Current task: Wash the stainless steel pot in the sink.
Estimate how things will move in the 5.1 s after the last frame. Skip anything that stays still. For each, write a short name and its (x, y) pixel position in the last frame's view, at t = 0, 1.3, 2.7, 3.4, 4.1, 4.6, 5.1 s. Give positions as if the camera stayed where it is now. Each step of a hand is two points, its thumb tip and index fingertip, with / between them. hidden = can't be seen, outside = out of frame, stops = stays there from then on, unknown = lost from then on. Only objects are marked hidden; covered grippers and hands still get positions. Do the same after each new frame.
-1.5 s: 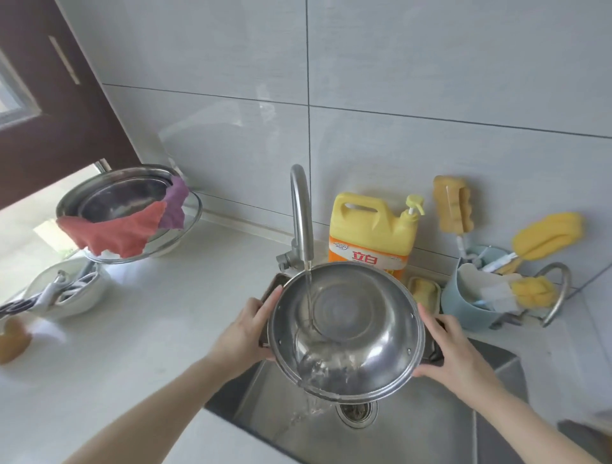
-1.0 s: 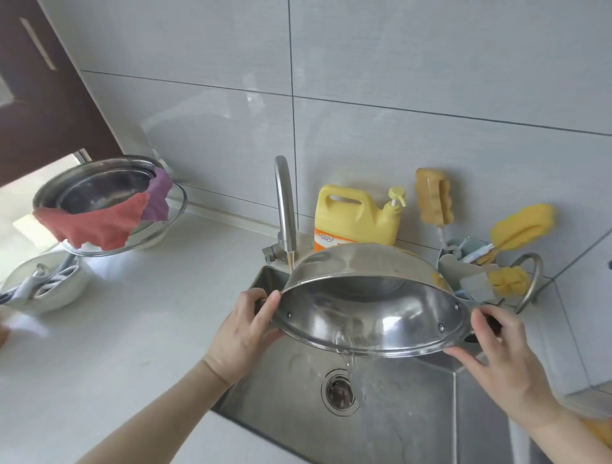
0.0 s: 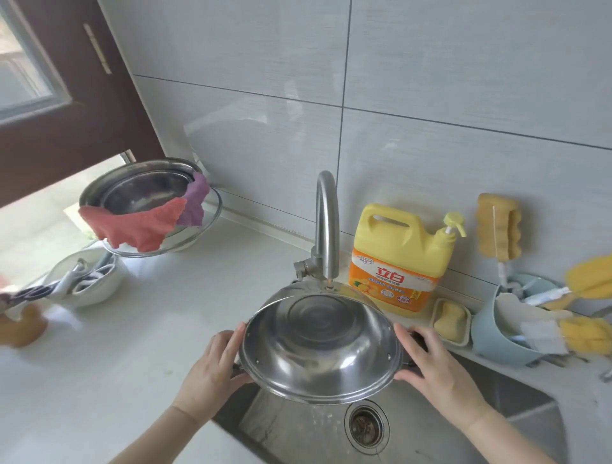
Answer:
stainless steel pot: (319, 342) (314, 338) (319, 342) (388, 346) (302, 336) (417, 358) (419, 353)
left hand: (261, 379)/(246, 314) (252, 366)/(237, 311) (252, 372)/(239, 319) (311, 358)/(303, 302) (239, 363)/(227, 308) (332, 357)/(328, 308) (327, 365)/(330, 306)
right hand: (398, 390)/(394, 316) (391, 381)/(389, 309) (396, 388)/(397, 315) (465, 383)/(475, 324) (382, 377)/(380, 306) (501, 404)/(506, 351) (511, 399)/(518, 340)

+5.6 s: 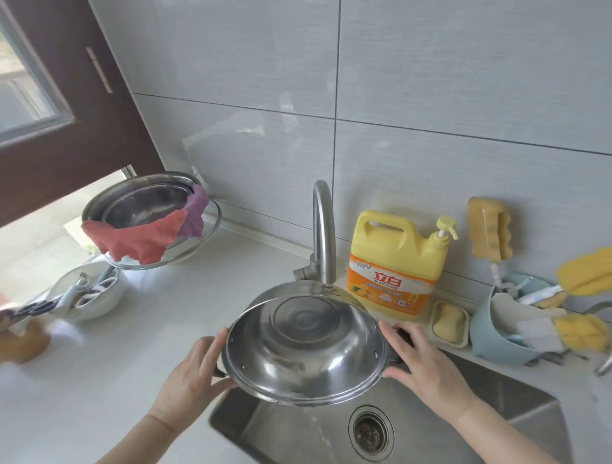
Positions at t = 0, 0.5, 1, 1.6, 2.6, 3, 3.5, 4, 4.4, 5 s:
stainless steel pot: (306, 344) (350, 344) (354, 345) (329, 346) (399, 360) (365, 386) (332, 374) (385, 348) (354, 387) (374, 358)
left hand: (241, 372)/(230, 322) (281, 371)/(271, 308) (284, 374)/(274, 310) (262, 370)/(250, 314) (319, 376)/(322, 303) (281, 388)/(310, 314) (258, 354)/(297, 289) (296, 369)/(308, 287) (261, 368)/(302, 304) (298, 371)/(298, 302)
right hand: (385, 387)/(378, 313) (427, 403)/(424, 317) (435, 409)/(434, 323) (407, 393)/(406, 319) (474, 413)/(486, 331) (450, 415)/(422, 337) (405, 434)/(390, 350) (477, 377)/(435, 282) (446, 446)/(410, 352) (449, 417)/(460, 338)

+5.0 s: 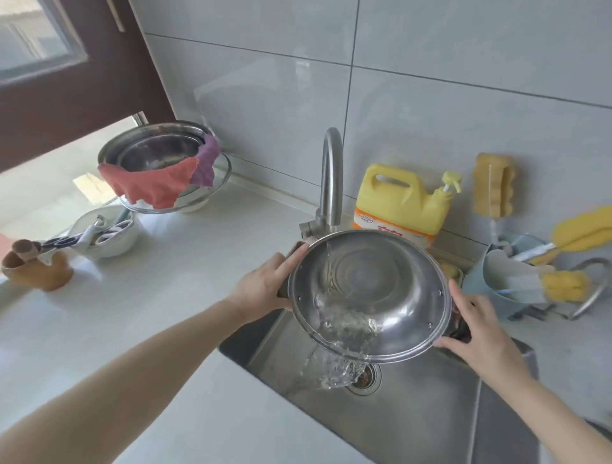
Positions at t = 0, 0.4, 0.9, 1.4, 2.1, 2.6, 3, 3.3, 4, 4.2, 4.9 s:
stainless steel pot: (369, 296) (419, 265) (495, 228) (406, 345) (374, 373) (377, 380) (378, 383) (379, 385) (381, 383) (380, 384) (377, 385)
left hand: (300, 306)/(304, 242) (312, 272)/(314, 210) (331, 240)/(333, 169) (330, 350)/(348, 273) (317, 371)/(342, 317) (320, 371)/(345, 323) (321, 375)/(339, 326) (304, 326)/(296, 311) (328, 229)/(325, 237) (339, 296)/(321, 267) (318, 394)/(333, 326)
right hand: (432, 349)/(450, 279) (506, 332)/(559, 276) outside (477, 396)/(495, 319) (418, 412)/(427, 352) (423, 416)/(428, 357) (425, 417)/(429, 359) (426, 419)/(431, 360) (428, 421)/(434, 363) (426, 420)/(433, 362) (424, 438)/(437, 361)

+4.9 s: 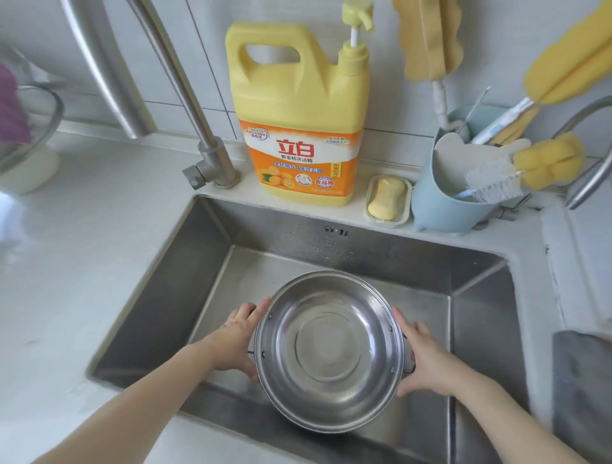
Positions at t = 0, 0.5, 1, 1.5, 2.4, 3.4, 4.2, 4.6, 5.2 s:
stainless steel pot: (329, 351) (343, 316) hidden hidden (420, 41) hidden hidden hidden hidden
left hand: (261, 381)/(268, 294) (226, 359)/(214, 199) unknown
right hand: (392, 398)/(395, 304) (473, 417)/(527, 238) unknown

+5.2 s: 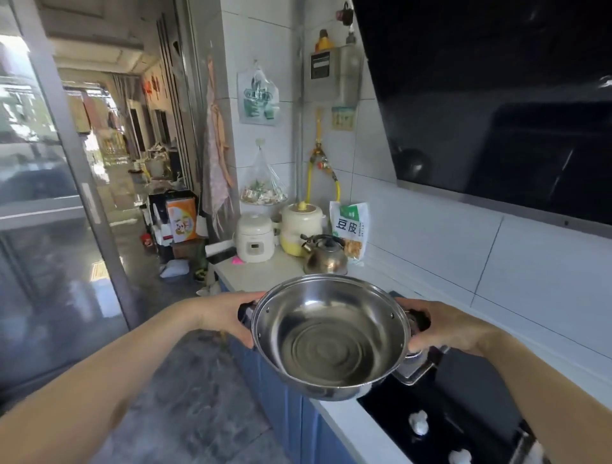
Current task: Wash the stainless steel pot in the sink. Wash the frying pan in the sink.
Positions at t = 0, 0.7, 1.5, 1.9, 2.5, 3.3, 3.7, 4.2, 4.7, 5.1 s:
stainless steel pot: (331, 337) (301, 273) (300, 289) (308, 279) (308, 279) hidden hidden hidden hidden hidden
left hand: (254, 347)/(277, 298) (261, 291)/(277, 264) (263, 306)/(278, 280) (276, 285)/(270, 274) (355, 252)/(344, 232) unknown
right hand: (409, 352)/(385, 311) (338, 295)/(330, 270) (332, 311)/(338, 284) (346, 292)/(372, 276) (527, 368)/outside unknown

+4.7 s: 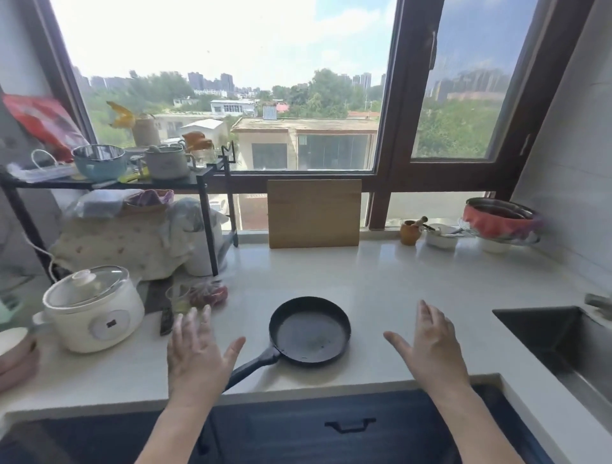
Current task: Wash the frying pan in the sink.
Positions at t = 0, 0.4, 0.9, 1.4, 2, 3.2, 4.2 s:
black frying pan: (310, 331) (310, 331) (310, 331) (314, 328) (322, 308) (589, 320) outside
left hand: (239, 329)/(199, 300) (267, 292)/(240, 272) (301, 344)/(264, 317) (298, 361)/(276, 316) (297, 333)/(296, 291) (536, 313)/(559, 287) (585, 385)/outside
right hand: (386, 330)/(424, 298) (349, 295)/(368, 272) (353, 336)/(347, 297) (351, 335)/(332, 305) (357, 320)/(342, 284) outside outside

